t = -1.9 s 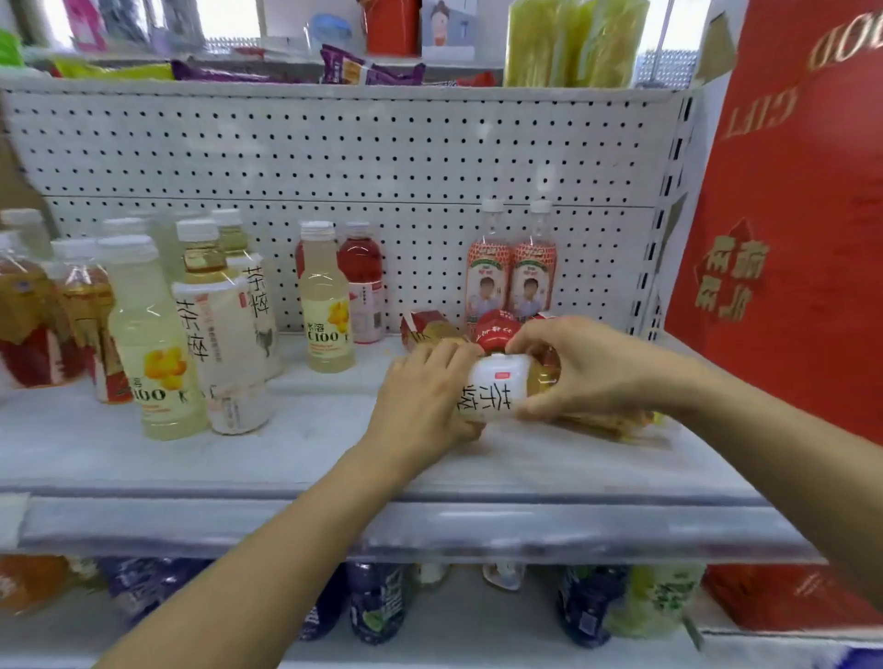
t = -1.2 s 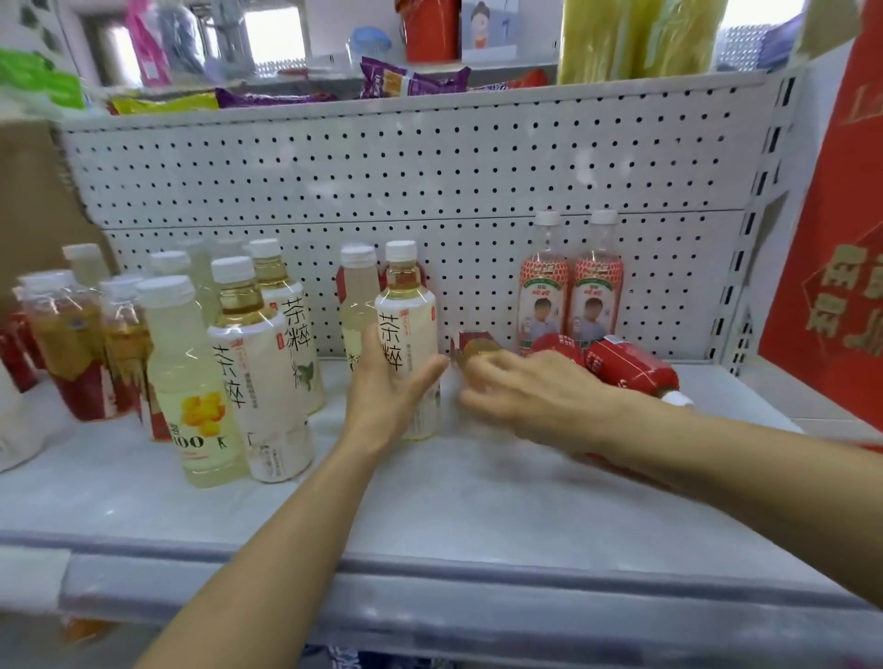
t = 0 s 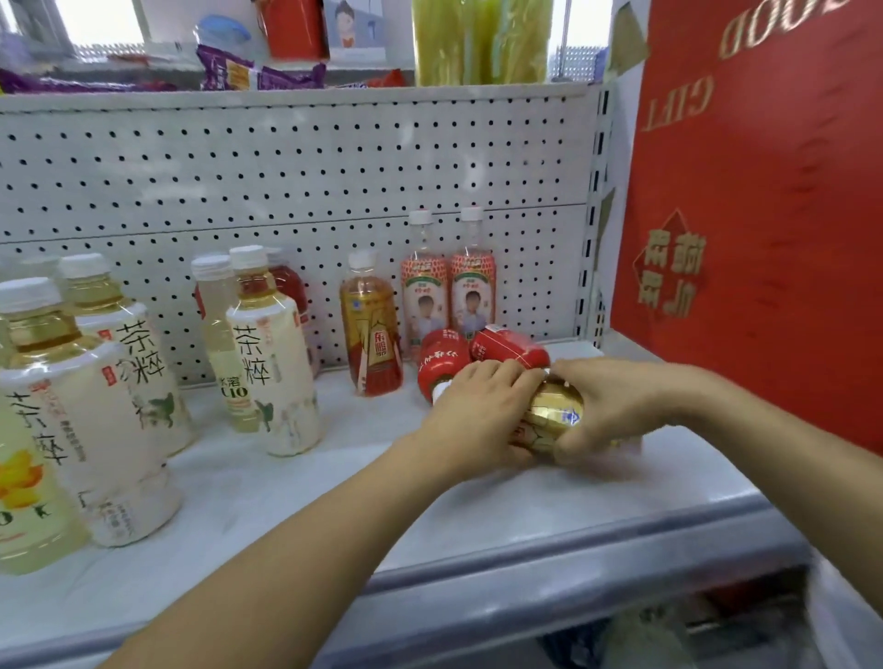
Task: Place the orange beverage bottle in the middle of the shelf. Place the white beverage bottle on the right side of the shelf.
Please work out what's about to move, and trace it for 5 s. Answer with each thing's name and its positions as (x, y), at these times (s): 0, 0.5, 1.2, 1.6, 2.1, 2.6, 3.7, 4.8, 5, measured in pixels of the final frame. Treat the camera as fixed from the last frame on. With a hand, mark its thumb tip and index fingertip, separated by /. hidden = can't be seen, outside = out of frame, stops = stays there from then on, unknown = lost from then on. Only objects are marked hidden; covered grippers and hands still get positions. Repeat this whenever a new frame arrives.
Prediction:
orange energy drink bottle with gold label: (549, 417) (366, 364) (351, 364) stops
small red juice bottle: (443, 361) (443, 361) (458, 369) (484, 382) (453, 399) (464, 390) outside outside outside
small red juice bottle: (509, 349) (512, 361) (541, 369) (567, 372) (526, 387) (535, 387) outside outside outside
left hand: (544, 452)/(543, 364) (410, 368)/(348, 333) (450, 387)/(442, 325) (492, 420)/(476, 348) (489, 393)/(442, 334) (508, 407)/(454, 355) outside outside outside
right hand: (560, 464)/(550, 411) (501, 364)/(516, 332) (537, 394)/(565, 345) (546, 360)/(571, 317) (504, 363)/(520, 330) (508, 408)/(524, 351) outside outside outside

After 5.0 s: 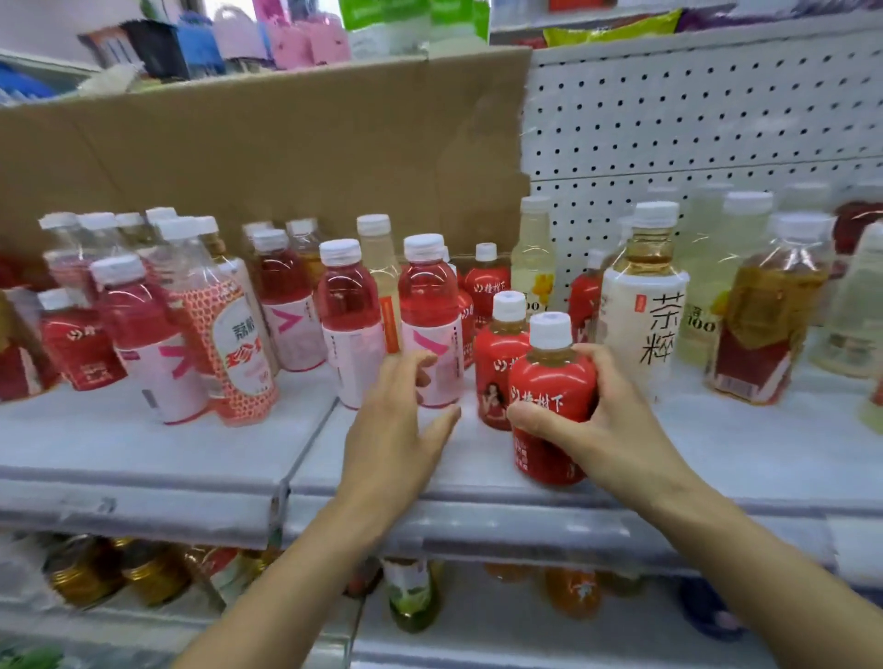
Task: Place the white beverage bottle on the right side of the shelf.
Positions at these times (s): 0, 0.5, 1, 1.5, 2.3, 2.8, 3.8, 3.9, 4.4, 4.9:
small red juice bottle: (552, 401) (523, 358) (518, 339) stops
pink vitamin water bottle: (352, 326) (352, 320) (356, 326) (348, 349) (571, 389) outside outside outside outside outside
pink vitamin water bottle: (430, 321) (430, 321) (431, 322) (435, 343) (727, 385) outside outside outside outside outside
left hand: (457, 410)/(436, 356) (377, 382)/(326, 321) (392, 344)/(347, 298) (380, 363)/(351, 314) (651, 415)/(591, 333) outside outside outside outside outside
right hand: (503, 415)/(551, 348) (487, 361)/(546, 319) (408, 328)/(465, 251) (385, 355)/(427, 314) (682, 397)/(732, 342) outside outside outside outside outside

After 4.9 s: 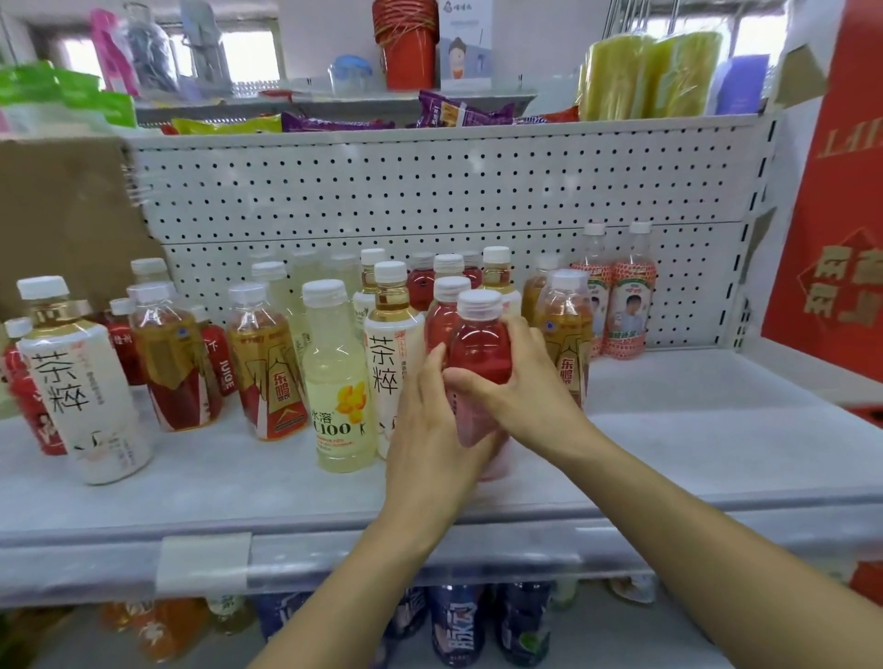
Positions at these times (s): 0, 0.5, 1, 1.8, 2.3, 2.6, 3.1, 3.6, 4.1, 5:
orange energy drink bottle with gold label: (542, 290) (542, 290) (554, 308) (579, 341) (610, 369) (527, 438) outside outside outside outside
orange energy drink bottle with gold label: (564, 338) (560, 348) (644, 351) (665, 352) (697, 370) (640, 420) (245, 652) outside outside outside
left hand: (510, 426)/(439, 336) (547, 406)/(515, 342) (592, 333)/(539, 306) (616, 351)/(559, 331) (659, 366)/(590, 343) (585, 435)/(511, 392) outside/(68, 609) outside outside outside
right hand: (441, 365)/(476, 316) (527, 356)/(565, 325) (611, 356)/(652, 317) (634, 356)/(668, 323) (663, 359)/(694, 324) (602, 407)/(636, 367) (146, 663)/(257, 544) outside outside outside

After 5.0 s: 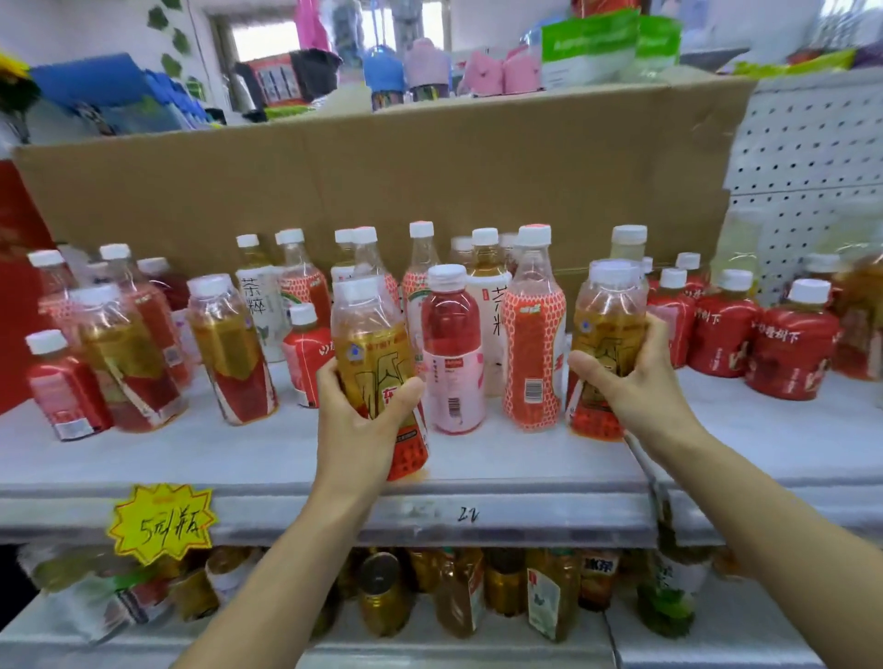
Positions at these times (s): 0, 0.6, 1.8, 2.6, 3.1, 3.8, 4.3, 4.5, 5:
orange energy drink bottle with gold label: (377, 379) (378, 351) (423, 341) (423, 341) (423, 341) (423, 341) hidden hidden hidden
orange energy drink bottle with gold label: (606, 352) (580, 324) (585, 319) stops
red patterned lychee soda bottle: (419, 290) (419, 290) (376, 311) (354, 347) (418, 377) outside outside outside outside
red patterned lychee soda bottle: (533, 331) (533, 331) (538, 338) (545, 346) (597, 366) outside outside outside outside
left hand: (421, 378)/(366, 350) (413, 345)/(353, 325) (384, 253)/(366, 260) (398, 376)/(360, 338) (478, 402)/(426, 350) outside outside outside outside
right hand: (570, 351)/(619, 309) (565, 341)/(582, 294) (506, 343)/(546, 301) (501, 377)/(557, 327) (546, 391)/(601, 336) outside outside outside outside

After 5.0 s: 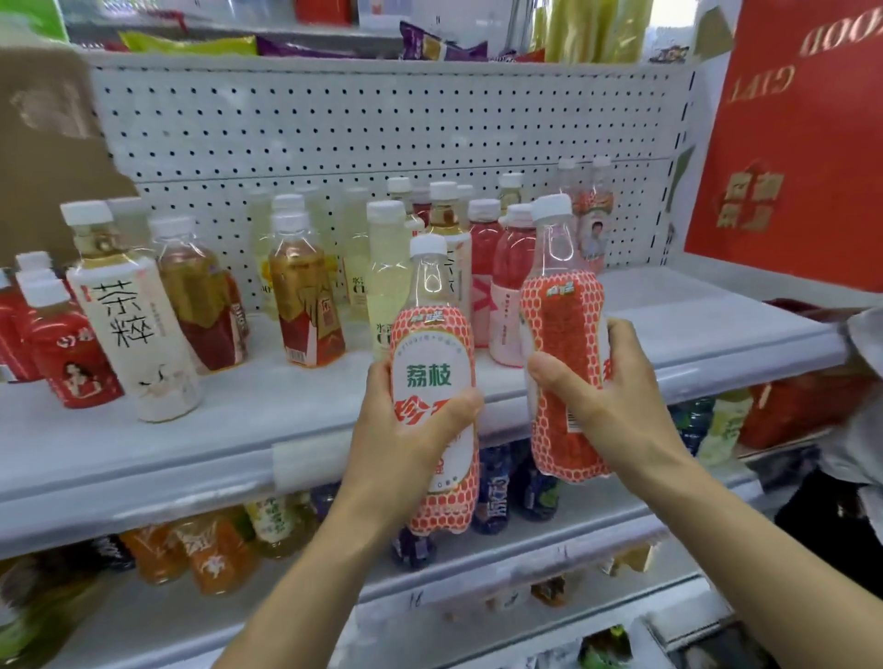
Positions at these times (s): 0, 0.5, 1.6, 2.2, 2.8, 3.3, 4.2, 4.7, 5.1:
white tea bottle with green leaf label: (510, 193) (510, 193) (510, 193) (529, 246) (609, 246) (598, 248) (598, 248) (595, 252) (598, 268)
pink vitamin water bottle: (512, 283) (512, 283) (512, 283) (526, 286) (549, 276) (534, 278) (527, 266) stops
red patterned lychee soda bottle: (435, 386) (614, 277) (596, 220) (592, 198) stops
red patterned lychee soda bottle: (567, 342) (663, 249) (622, 225) stops
white tea bottle with pale label: (450, 251) (450, 251) (450, 251) (450, 251) (450, 251) (450, 251) (450, 251) (453, 276) (472, 281)
left hand: (481, 391)/(431, 349) (682, 280)/(631, 252) (627, 244)/(595, 191) (560, 258)/(528, 194) (584, 260)/(556, 186) (446, 216)/(421, 153) (410, 215)/(383, 181) (479, 231)/(427, 191) (511, 246)/(450, 229)
right hand: (539, 358)/(569, 332) (659, 256)/(679, 238) (622, 208)/(644, 175) (503, 197)/(499, 193) (597, 182)/(614, 149) (525, 257)/(512, 205) (519, 201)/(511, 176) (578, 253)/(598, 232) (579, 286)/(588, 248)

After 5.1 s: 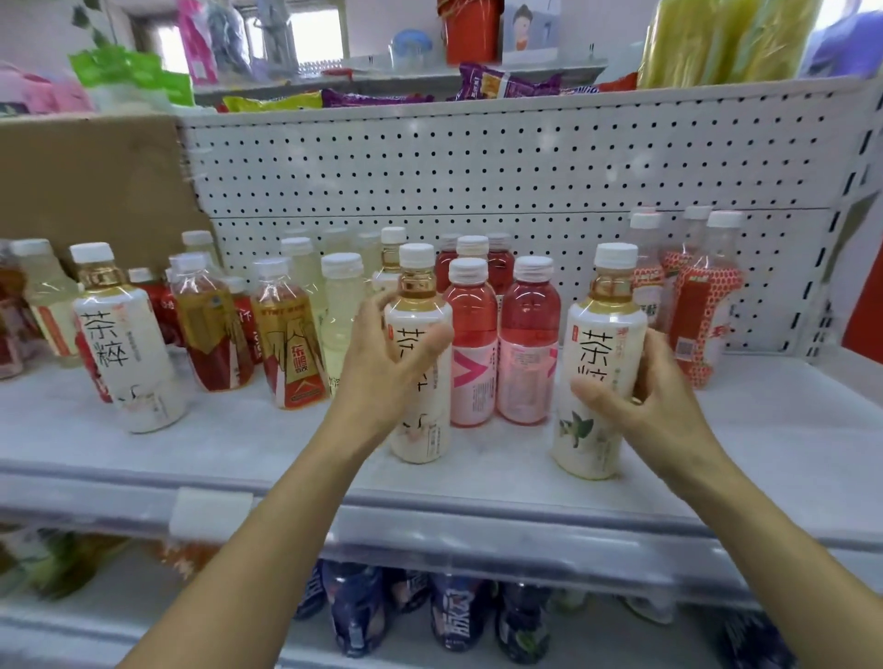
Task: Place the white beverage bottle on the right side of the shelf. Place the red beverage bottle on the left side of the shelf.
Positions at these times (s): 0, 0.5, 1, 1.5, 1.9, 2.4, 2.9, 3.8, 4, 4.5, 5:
white tea bottle with green leaf label: (600, 366) (556, 378) (302, 469) outside outside outside outside outside outside outside outside
white tea bottle with pale label: (418, 356) (404, 379) (194, 511) outside outside outside outside outside outside outside hidden
left hand: (453, 325)/(406, 292) (449, 410)/(378, 343) (235, 524)/(171, 467) outside outside outside outside outside outside outside outside
right hand: (570, 384)/(601, 334) (518, 431)/(555, 340) (263, 531)/(318, 404) outside outside outside outside outside outside outside outside

